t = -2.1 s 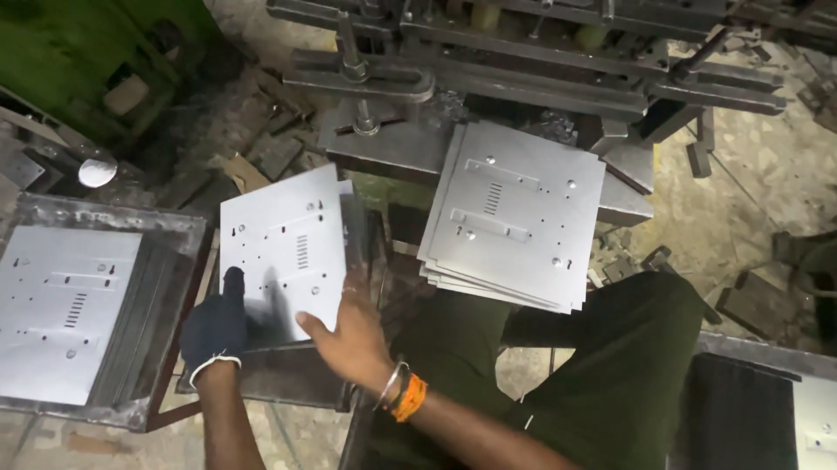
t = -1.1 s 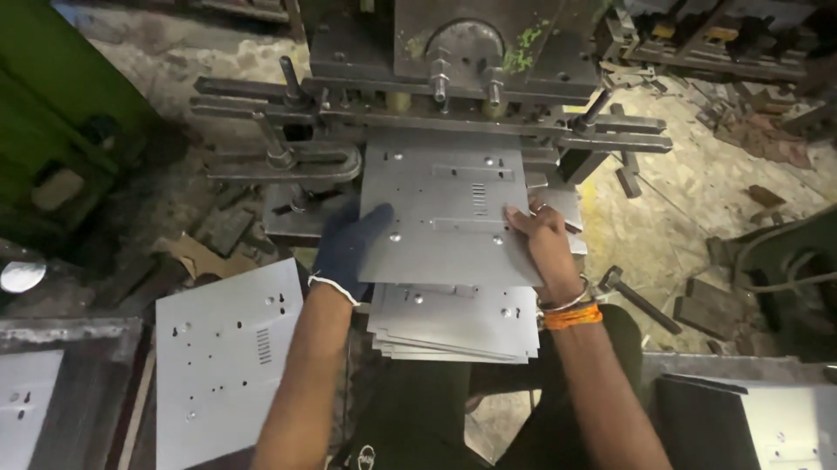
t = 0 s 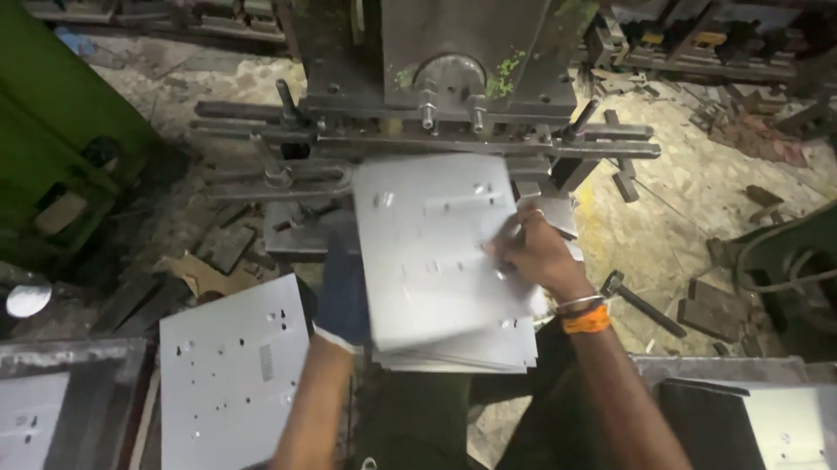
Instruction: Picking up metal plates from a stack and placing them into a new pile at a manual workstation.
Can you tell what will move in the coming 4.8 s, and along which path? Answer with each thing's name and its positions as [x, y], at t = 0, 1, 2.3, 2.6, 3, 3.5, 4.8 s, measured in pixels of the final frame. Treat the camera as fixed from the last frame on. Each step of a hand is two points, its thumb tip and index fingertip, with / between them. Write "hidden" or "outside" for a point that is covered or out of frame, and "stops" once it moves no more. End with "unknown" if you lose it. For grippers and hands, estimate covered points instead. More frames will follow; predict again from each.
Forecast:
perforated silver metal plate: [438, 248] [420, 220] [388, 331] stops
perforated silver metal plate: [235, 379] [235, 379] [222, 372] [218, 375] [218, 371] [424, 235] [411, 354]
left hand: [357, 235]/[392, 223] [370, 204]/[381, 196] [153, 401]/[123, 407] [166, 384]/[162, 412] [175, 396]/[152, 400] [367, 240]/[367, 218] [333, 279]/[385, 271]
right hand: [488, 245]/[512, 222] [494, 212]/[503, 226] [433, 287]/[423, 261] [250, 417]/[287, 363] [287, 390]/[288, 375] [495, 233]/[500, 227] [411, 292]/[399, 229]

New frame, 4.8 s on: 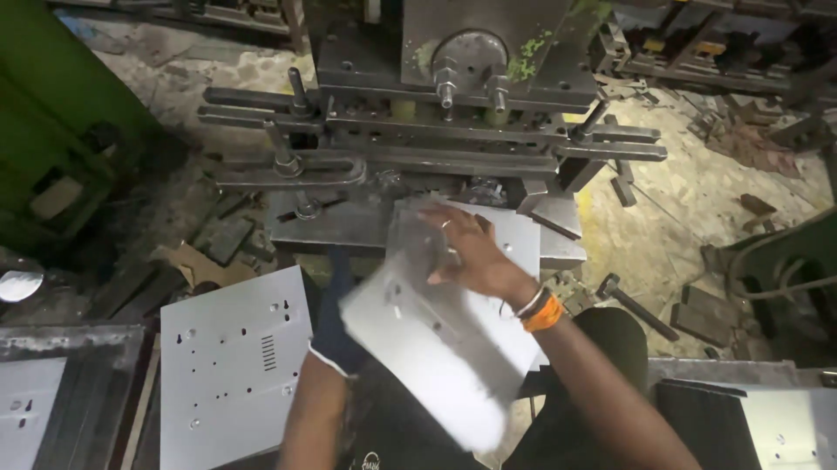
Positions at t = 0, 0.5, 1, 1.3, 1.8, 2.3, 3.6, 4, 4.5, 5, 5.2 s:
perforated silver metal plate: [438, 339] [451, 216] [444, 210] [440, 242] [434, 303] stops
perforated silver metal plate: [235, 366] [235, 366] [235, 366] [235, 366] [234, 356] [206, 353] [440, 210] [421, 328] [451, 225] [434, 210] [424, 207]
left hand: [357, 263]/[409, 256] [397, 220]/[407, 216] [301, 242]/[306, 235] [178, 372]/[143, 369] [178, 376]/[169, 394] [153, 375]/[160, 378] [376, 204]/[386, 195] [398, 268]/[414, 255] [397, 223]/[409, 217] [314, 222]/[326, 212] [267, 263]/[274, 261]
right hand: [429, 280]/[419, 216] [526, 217]/[520, 207] [507, 206]/[508, 208] [505, 226]/[511, 215] [271, 394]/[286, 360] [260, 380]/[276, 350] [485, 206]/[513, 191] [420, 262]/[403, 198] [526, 226]/[518, 231] [505, 203]/[513, 214] [497, 197]/[502, 204]

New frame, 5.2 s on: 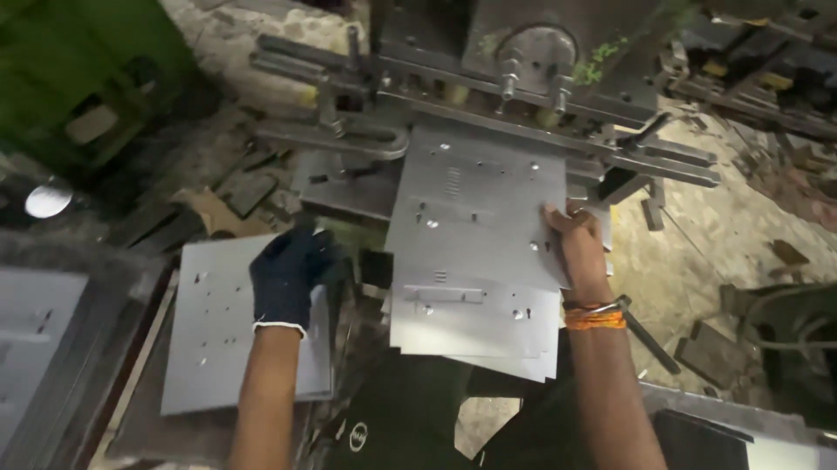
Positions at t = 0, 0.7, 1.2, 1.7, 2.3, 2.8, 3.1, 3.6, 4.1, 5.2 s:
perforated silver metal plate: [481, 202] [475, 318] [475, 318] [475, 318] [475, 318] [475, 318] [475, 318] [475, 318] [475, 318] hidden
perforated silver metal plate: [233, 326] [254, 317] [246, 326] [300, 311] [488, 216] [487, 220] [485, 236] [488, 280] [488, 217] [478, 331]
left hand: [307, 229]/[312, 228] [186, 329]/[159, 332] [195, 332]/[176, 350] [238, 329]/[242, 321] [435, 197]/[438, 192] [430, 198]/[431, 195] [409, 198]/[446, 198] [434, 296]/[444, 279] [424, 188]/[430, 186] [181, 332]/[174, 354]
right hand: [548, 206]/[550, 214] [558, 266]/[581, 244] [271, 386]/[287, 353] [384, 357]/[395, 326] [549, 225]/[555, 238] [537, 218]/[545, 227] [523, 241]/[547, 231] [530, 275]/[579, 239] [554, 228]/[555, 234] [278, 370]/[283, 354]

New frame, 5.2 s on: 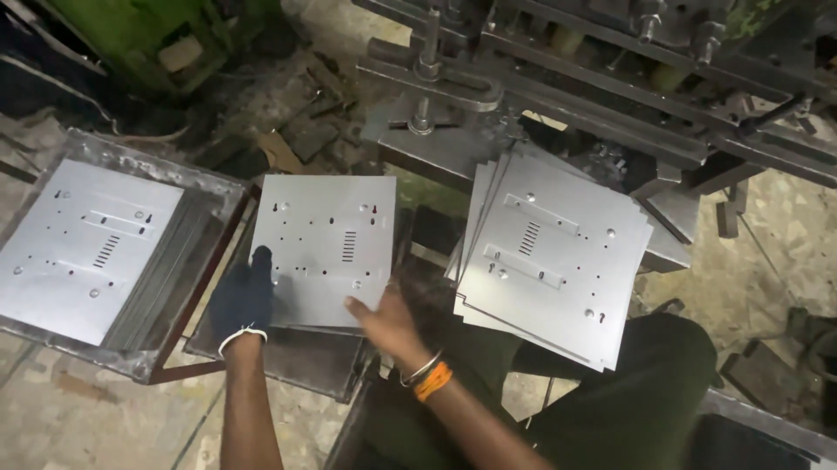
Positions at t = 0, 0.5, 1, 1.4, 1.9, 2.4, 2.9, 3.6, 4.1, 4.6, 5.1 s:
perforated silver metal plate: [324, 251] [350, 235] [598, 170] [597, 167] [605, 186] [608, 247] [595, 174] [598, 255] stops
perforated silver metal plate: hidden hidden [333, 257] [333, 257] [333, 257] [333, 257] [333, 257] [333, 257] [320, 248] [433, 256] [586, 174]
left hand: [267, 249]/[256, 270] [284, 241]/[270, 248] [526, 164]/[525, 164] [522, 146]/[524, 145] [511, 140]/[540, 147] [529, 245]/[548, 216] [524, 141]/[528, 135] [307, 204]/[307, 194] [261, 256]/[252, 282] [369, 260]/[364, 236] [518, 146]/[519, 144]
right hand: [352, 298]/[354, 286] [394, 282]/[399, 261] [654, 202]/[649, 196] [644, 197]/[648, 211] [627, 206]/[645, 206] [597, 237]/[652, 200] [651, 188]/[649, 205] [663, 233]/[705, 212] [332, 309]/[360, 273] [500, 317]/[511, 287] [642, 204]/[644, 218]

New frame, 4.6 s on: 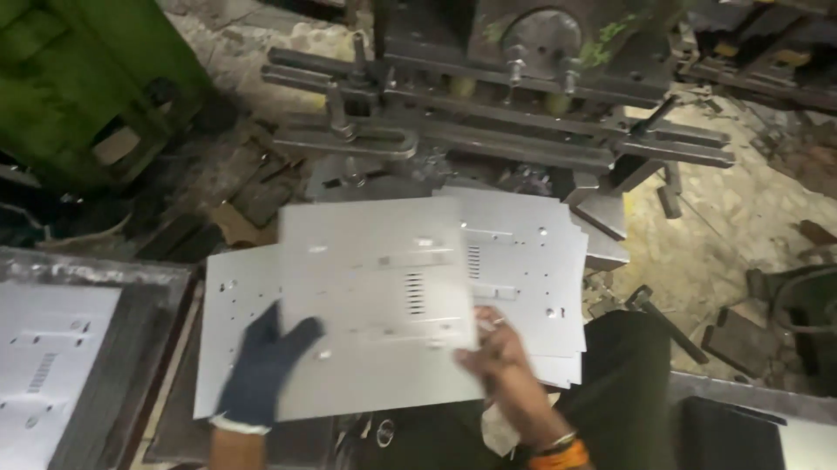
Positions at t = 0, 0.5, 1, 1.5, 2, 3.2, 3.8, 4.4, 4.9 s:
perforated silver metal plate: [377, 307] [505, 201] [507, 199] [502, 263] [530, 217] [514, 290] stops
perforated silver metal plate: [235, 313] [235, 313] [235, 313] [235, 313] [235, 313] [275, 321] [270, 305] [509, 203] [503, 205]
left hand: [317, 322]/[312, 298] [444, 185]/[446, 181] [443, 182]/[445, 173] [422, 214]/[473, 213] [464, 225]/[471, 209] [197, 322]/[173, 332] [215, 335]/[198, 339] [454, 192]/[457, 190] [448, 185]/[450, 185]
right hand: [455, 352]/[463, 319] [565, 217]/[571, 229] [559, 209]/[565, 217] [518, 237]/[516, 195] [578, 234]/[585, 226] [390, 318]/[392, 289] [315, 340]/[327, 320] [575, 213]/[571, 220] [566, 207]/[574, 225]

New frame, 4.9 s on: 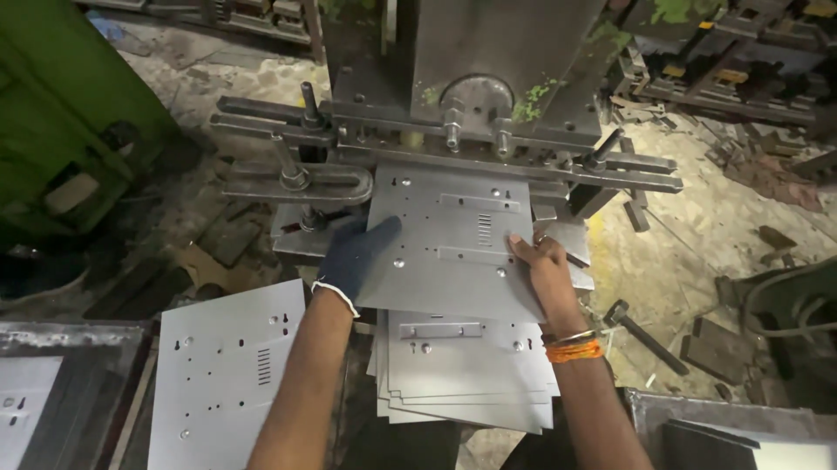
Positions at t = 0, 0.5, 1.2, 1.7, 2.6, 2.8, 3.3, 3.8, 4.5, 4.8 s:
perforated silver metal plate: [451, 242] [455, 267] [458, 250] [448, 240] [447, 323] stops
perforated silver metal plate: [232, 381] [232, 381] [232, 381] [232, 381] [218, 378] [215, 379] [223, 375] [210, 381] [408, 324] [450, 246]
left hand: [394, 225]/[399, 223] [385, 249]/[401, 237] [404, 245]/[412, 241] [351, 228]/[363, 228] [154, 398]/[147, 420] [150, 395]/[155, 420] [168, 392]/[155, 418] [165, 394]/[156, 429] [332, 341]/[337, 309] [394, 245]/[398, 238]
right hand: [516, 239]/[526, 257] [498, 259]/[510, 256] [527, 255]/[521, 246] [516, 238]/[517, 241] [244, 435]/[285, 379] [232, 441]/[277, 380] [252, 408]/[303, 364] [217, 454]/[292, 383] [475, 343]/[493, 319] [522, 259]/[517, 251]

